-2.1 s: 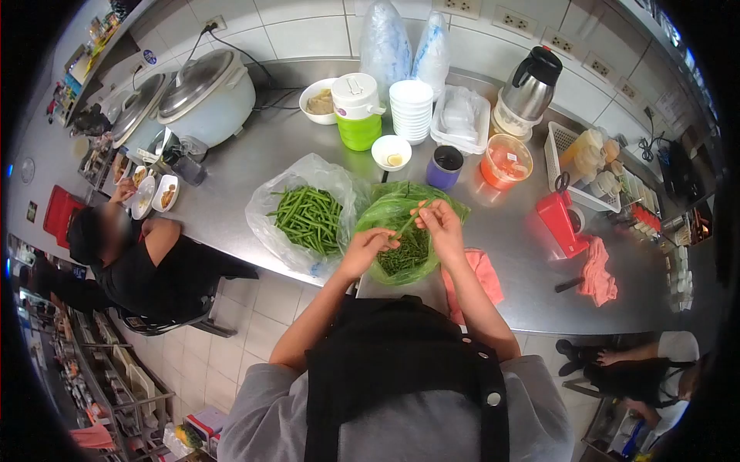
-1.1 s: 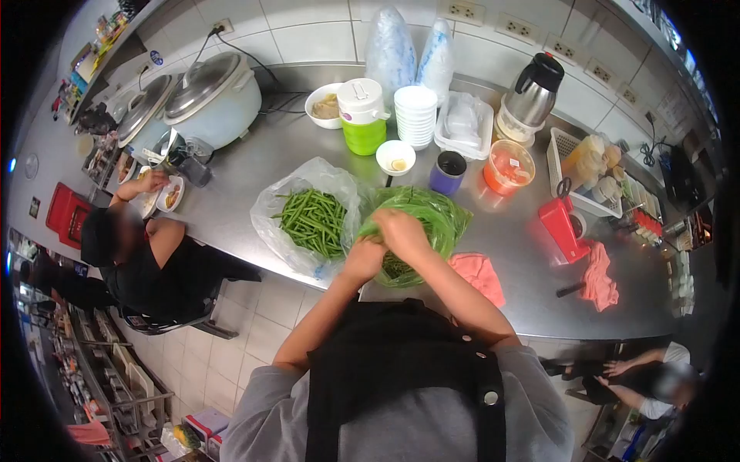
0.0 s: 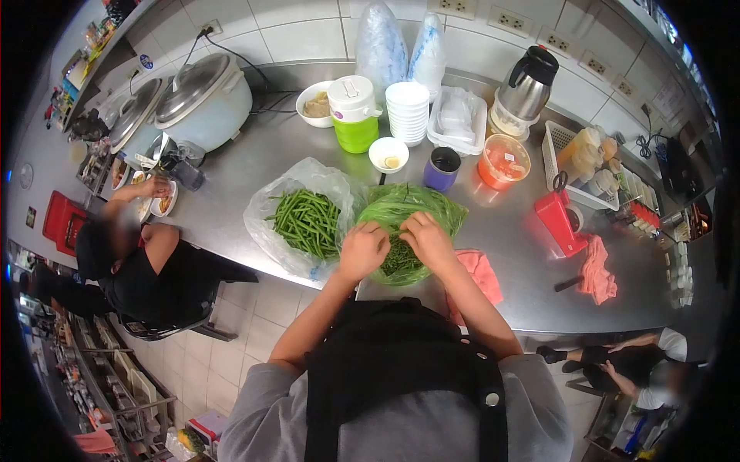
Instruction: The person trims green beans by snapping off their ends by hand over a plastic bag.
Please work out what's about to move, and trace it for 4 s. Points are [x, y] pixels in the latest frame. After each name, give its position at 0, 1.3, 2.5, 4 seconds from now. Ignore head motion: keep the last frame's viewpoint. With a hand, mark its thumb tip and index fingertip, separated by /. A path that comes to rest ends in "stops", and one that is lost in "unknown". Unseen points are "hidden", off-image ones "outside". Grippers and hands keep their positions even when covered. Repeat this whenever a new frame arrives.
left hand: [384, 240]/[384, 238] [392, 247]/[391, 241] [386, 232]/[387, 226] [376, 217]/[379, 220]
right hand: [406, 235]/[405, 228] [357, 228]/[352, 219] [398, 236]/[399, 226] [409, 220]/[406, 218]

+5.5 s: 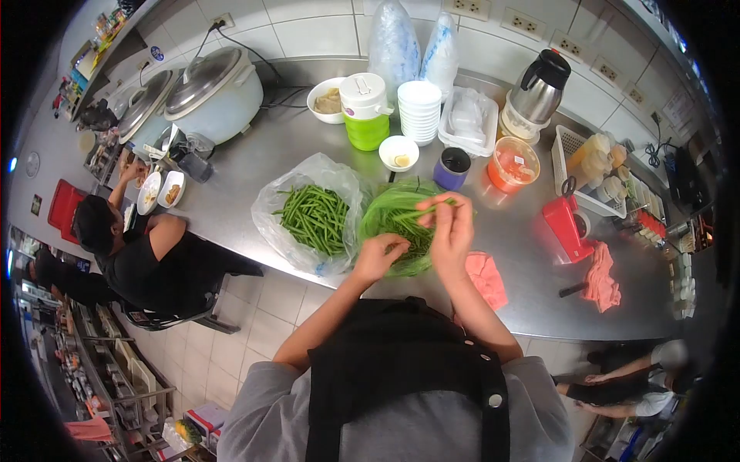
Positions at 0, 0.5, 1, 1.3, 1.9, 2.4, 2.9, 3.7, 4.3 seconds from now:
green bean: hidden hidden hidden hidden hidden hidden [399, 233] [420, 219] hidden
left hand: [405, 245]/[405, 243] [391, 246]/[390, 242] [389, 232]/[391, 227] [391, 230]/[392, 225] [405, 235]/[409, 235] [392, 247]/[396, 236] [389, 238]/[388, 234] [399, 233]/[407, 236] [391, 254]/[387, 248]
right hand: [442, 204]/[436, 197] [410, 228]/[412, 223] [428, 235]/[428, 231] [416, 230]/[418, 227] [422, 213]/[418, 216] [370, 213]/[366, 203] [408, 242]/[406, 229] [435, 203]/[430, 201] [352, 254]/[340, 239]

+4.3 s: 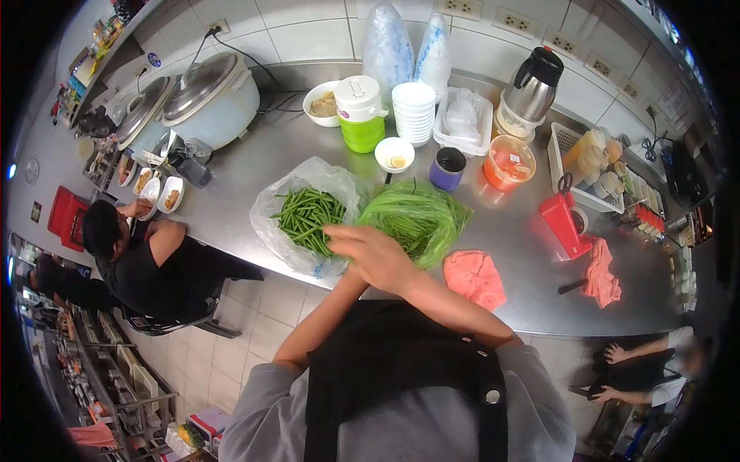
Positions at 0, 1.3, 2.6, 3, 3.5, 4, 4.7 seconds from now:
green bean: hidden hidden hidden hidden hidden [400, 229] [410, 218]
left hand: [389, 254]/[385, 249] [381, 221]/[388, 223] [386, 252]/[387, 242] [388, 242]/[392, 233] [388, 244]/[390, 238] [390, 233]/[388, 232] [396, 231]/[405, 233]
right hand: [348, 254]/[336, 239] [408, 224]/[404, 222] [382, 230]/[377, 225] [411, 236]/[407, 231] [408, 244]/[407, 238] [412, 234]/[410, 228] [423, 204]/[421, 202]

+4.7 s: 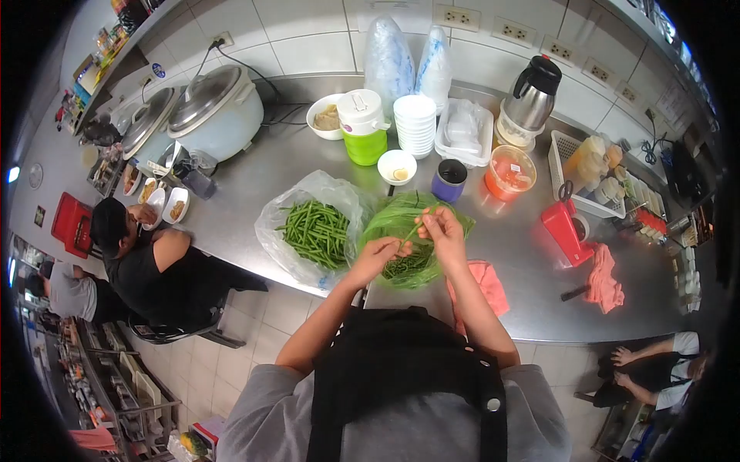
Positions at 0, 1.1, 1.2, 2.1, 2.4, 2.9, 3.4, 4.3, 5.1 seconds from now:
green bean: hidden hidden hidden [399, 243] [402, 237] [415, 230] hidden hidden hidden
green bean: hidden hidden hidden hidden hidden hidden hidden [397, 241] [418, 229]
left hand: [398, 243]/[407, 245] [393, 261]/[390, 258] [387, 261]/[385, 258] [393, 248]/[391, 244] [390, 236]/[391, 238] [404, 249]/[406, 248] [398, 259]/[395, 252] [388, 244]/[387, 247] [402, 253]/[408, 257]
right hand: [425, 216]/[423, 214] [345, 243]/[338, 226] [372, 235]/[372, 230] [405, 248]/[405, 244] [408, 235]/[407, 232] [425, 218]/[421, 214] [355, 235]/[352, 224] [407, 243]/[406, 238] [431, 214]/[422, 215]

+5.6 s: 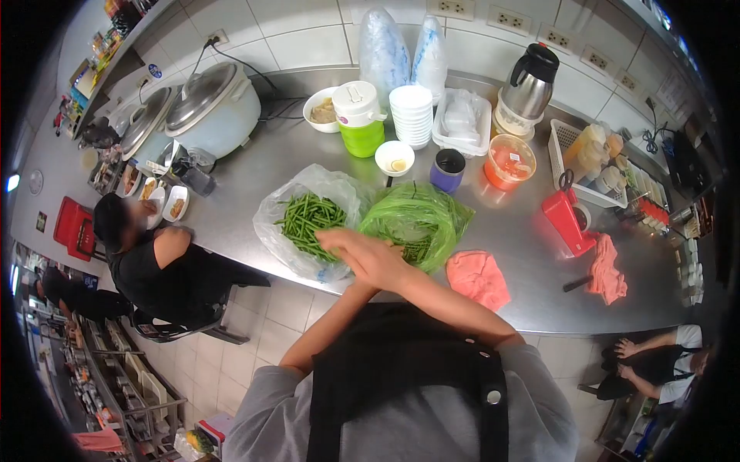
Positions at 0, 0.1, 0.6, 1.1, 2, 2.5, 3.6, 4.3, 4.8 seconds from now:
left hand: [400, 256]/[401, 247] [397, 253]/[396, 244] [384, 243]/[389, 238] [384, 232]/[386, 234] [401, 258]/[401, 256] [388, 254]/[388, 248] [396, 226]/[400, 225] [409, 256]/[406, 253] [389, 255]/[391, 249]
right hand: [336, 256]/[325, 244] [345, 225]/[335, 216] [400, 249]/[401, 241] [402, 233]/[400, 225] [404, 218]/[396, 216] [387, 232]/[386, 233] [415, 228]/[414, 225] [421, 217]/[421, 212] [399, 240]/[401, 231]

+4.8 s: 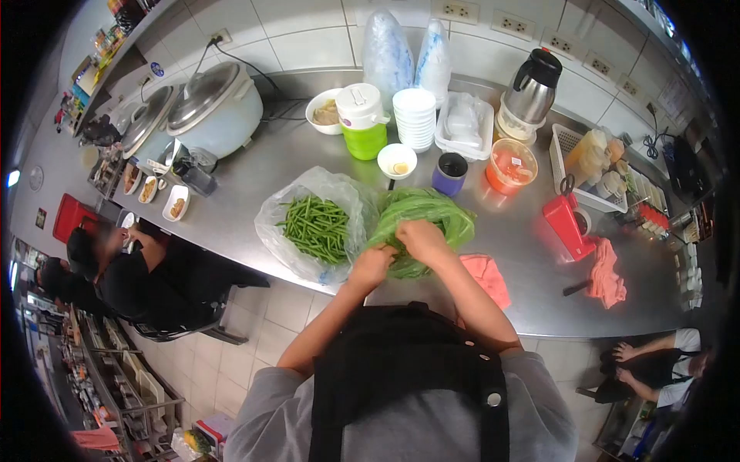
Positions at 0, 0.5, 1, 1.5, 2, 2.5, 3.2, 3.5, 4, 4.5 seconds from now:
left hand: [391, 258]/[393, 252] [391, 243]/[396, 235] [394, 237]/[397, 234] [405, 239]/[412, 242] [407, 264]/[409, 256] [390, 247]/[391, 234] [398, 239]/[400, 235] [400, 229]/[406, 229] [409, 245]/[409, 248] [402, 255]/[404, 250]
right hand: [401, 244]/[403, 234] [415, 248]/[417, 241] [413, 239]/[412, 234] [431, 214]/[425, 212] [405, 221]/[403, 210] [431, 224]/[428, 221] [412, 234]/[412, 227] [426, 214]/[419, 214] [423, 219]/[418, 218] [354, 242]/[344, 230]

